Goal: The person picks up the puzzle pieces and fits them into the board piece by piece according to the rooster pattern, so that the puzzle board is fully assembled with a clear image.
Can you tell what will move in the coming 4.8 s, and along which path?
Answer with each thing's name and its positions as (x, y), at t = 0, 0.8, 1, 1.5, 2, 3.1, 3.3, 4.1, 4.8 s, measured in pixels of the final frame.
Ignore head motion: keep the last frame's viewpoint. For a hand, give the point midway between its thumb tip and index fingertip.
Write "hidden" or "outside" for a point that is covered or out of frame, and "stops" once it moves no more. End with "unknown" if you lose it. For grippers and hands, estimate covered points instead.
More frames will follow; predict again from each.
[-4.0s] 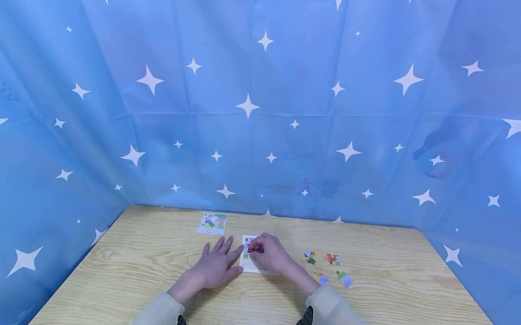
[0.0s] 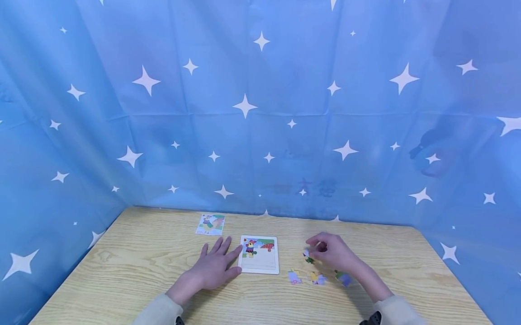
green and blue puzzle piece: (309, 256) (309, 256) (310, 255) (308, 254) (297, 248) (274, 249) (272, 249) (263, 251) (257, 251)
right hand: (314, 250) (314, 258) (315, 258) (314, 251) (303, 243) (279, 243) (277, 243) (269, 244) (264, 246)

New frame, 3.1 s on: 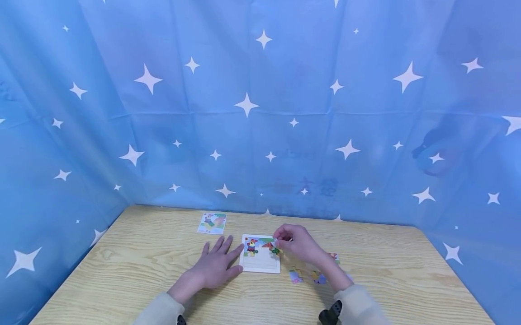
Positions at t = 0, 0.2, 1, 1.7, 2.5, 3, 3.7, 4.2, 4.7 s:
green and blue puzzle piece: (275, 248) (273, 248) (264, 251) (259, 250) stops
right hand: (281, 242) (278, 242) (270, 244) (266, 245) (266, 247) stops

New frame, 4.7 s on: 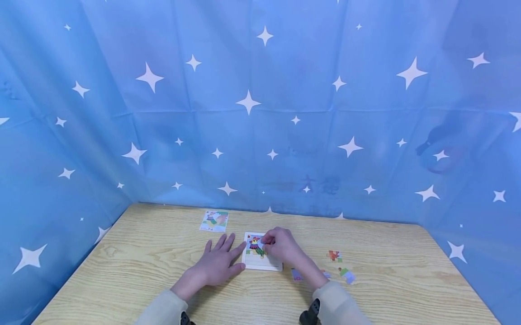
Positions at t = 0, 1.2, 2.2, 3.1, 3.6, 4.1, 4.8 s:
orange-red puzzle piece: (335, 255) (335, 255) (334, 255) (334, 254) (332, 255) (316, 254) (298, 250)
right hand: (269, 247) (324, 241) (338, 256) (341, 257) (339, 256) (324, 255) (304, 251)

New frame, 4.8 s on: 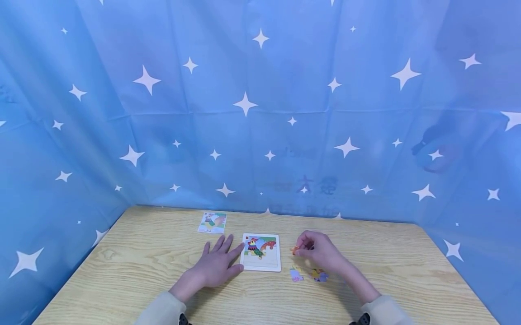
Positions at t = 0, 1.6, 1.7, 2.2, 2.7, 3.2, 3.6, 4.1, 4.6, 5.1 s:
orange-red puzzle piece: (296, 250) (270, 252) stops
right hand: (302, 251) (279, 253) (278, 252) (275, 251) (275, 249) (274, 249) (273, 249) (273, 248) (276, 249) (288, 254)

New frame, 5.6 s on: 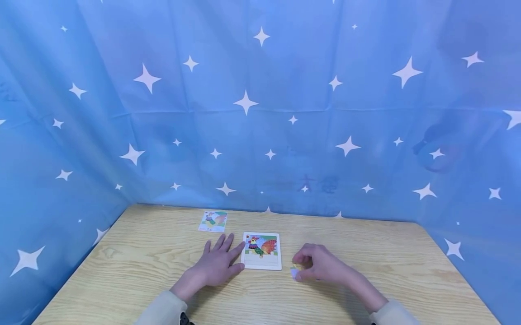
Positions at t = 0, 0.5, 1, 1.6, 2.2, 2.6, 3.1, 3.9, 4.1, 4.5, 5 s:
lavender and yellow puzzle piece: (296, 273) (296, 271) (297, 269) (294, 268) (280, 262) (270, 258) (263, 258) (260, 257) stops
right hand: (300, 271) (300, 272) (302, 269) (300, 264) (286, 256) (277, 253) (268, 253) (265, 253) unknown

